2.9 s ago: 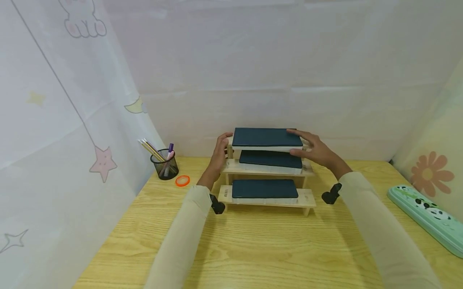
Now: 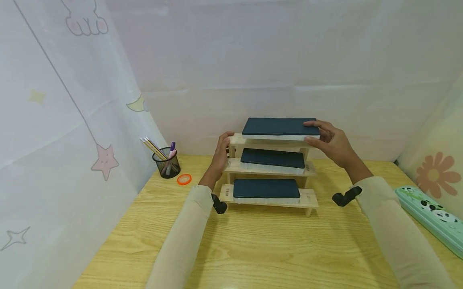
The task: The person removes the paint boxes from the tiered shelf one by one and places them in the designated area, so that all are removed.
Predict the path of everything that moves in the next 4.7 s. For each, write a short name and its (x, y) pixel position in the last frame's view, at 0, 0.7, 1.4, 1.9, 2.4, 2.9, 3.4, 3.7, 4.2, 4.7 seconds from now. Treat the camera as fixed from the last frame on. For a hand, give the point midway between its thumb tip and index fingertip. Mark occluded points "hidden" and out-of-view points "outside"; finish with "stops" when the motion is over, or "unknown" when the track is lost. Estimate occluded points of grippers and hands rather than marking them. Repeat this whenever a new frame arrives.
dark teal paint box with white base: (281, 128) (285, 127) (288, 126) (292, 125) (295, 125) (297, 124) (299, 124) (300, 124) (302, 124) (305, 125)
right hand: (301, 133) (305, 131) (309, 131) (313, 131) (317, 131) (319, 130) (320, 129) (322, 130) (324, 129) (327, 130)

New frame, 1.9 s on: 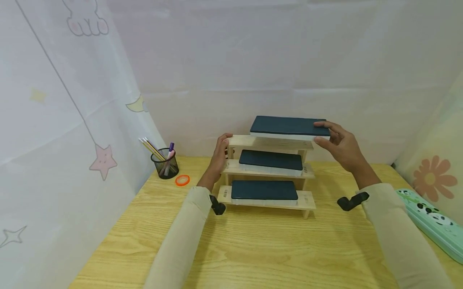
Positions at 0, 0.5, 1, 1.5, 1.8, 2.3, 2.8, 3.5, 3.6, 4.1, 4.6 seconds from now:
dark teal paint box with white base: (290, 127) (293, 127) (294, 126) (297, 126) (298, 127) (300, 126) (303, 127) (308, 127) (309, 128) (313, 127) (317, 129)
right hand: (311, 133) (315, 133) (316, 132) (318, 132) (319, 132) (321, 132) (325, 132) (330, 133) (331, 133) (336, 134) (339, 135)

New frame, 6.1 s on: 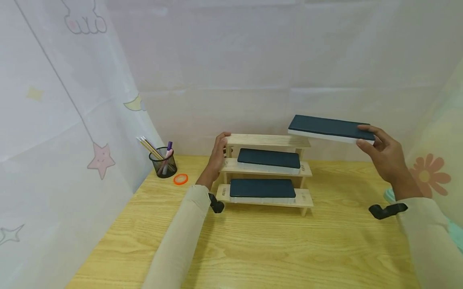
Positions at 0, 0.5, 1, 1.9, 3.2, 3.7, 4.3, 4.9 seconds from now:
dark teal paint box with white base: (331, 128) (337, 130) (342, 132) (349, 135) (351, 150) (340, 160) (331, 168) (330, 174)
right hand: (354, 136) (360, 138) (365, 140) (373, 144) (370, 160) (359, 167) (347, 173) (341, 186)

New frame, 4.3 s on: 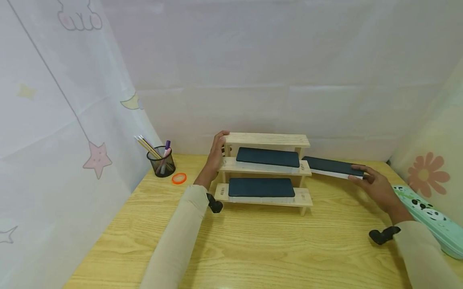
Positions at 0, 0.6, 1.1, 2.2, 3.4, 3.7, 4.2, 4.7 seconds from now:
dark teal paint box with white base: (268, 159) (268, 159) (268, 159) (268, 159) (274, 158) (279, 156) (287, 153) (295, 147)
left hand: (220, 136) (220, 136) (220, 136) (220, 136) (220, 136) (219, 136) (216, 138) (217, 153)
right hand: (347, 172) (340, 185) (334, 174) (284, 166) (292, 163) (298, 162) (306, 159) (316, 154)

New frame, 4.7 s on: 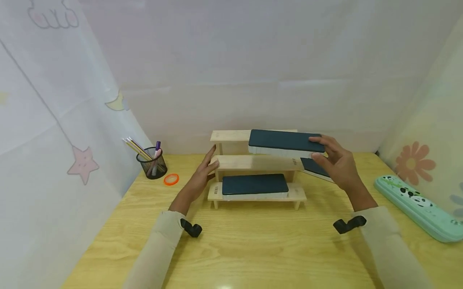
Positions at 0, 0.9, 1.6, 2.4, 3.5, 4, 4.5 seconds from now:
dark teal paint box with white base: (287, 143) (334, 139) (343, 150) (336, 169) (327, 181) stops
right hand: (307, 149) (357, 149) (364, 158) (355, 172) (341, 187) (337, 194) (342, 180)

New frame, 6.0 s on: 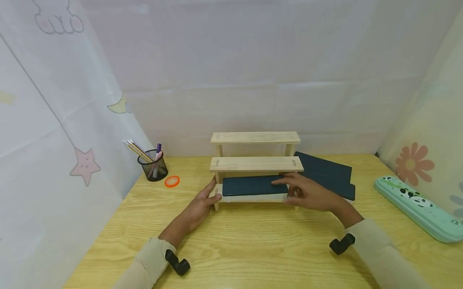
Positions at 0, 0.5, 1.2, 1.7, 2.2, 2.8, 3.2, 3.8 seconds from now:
dark teal paint box with white base: (255, 187) (255, 188) (263, 182) (283, 171) (312, 171) (342, 184) (350, 196) (343, 206)
right hand: (274, 192) (270, 191) (280, 188) (301, 180) (330, 181) (363, 195) (369, 205) (360, 212)

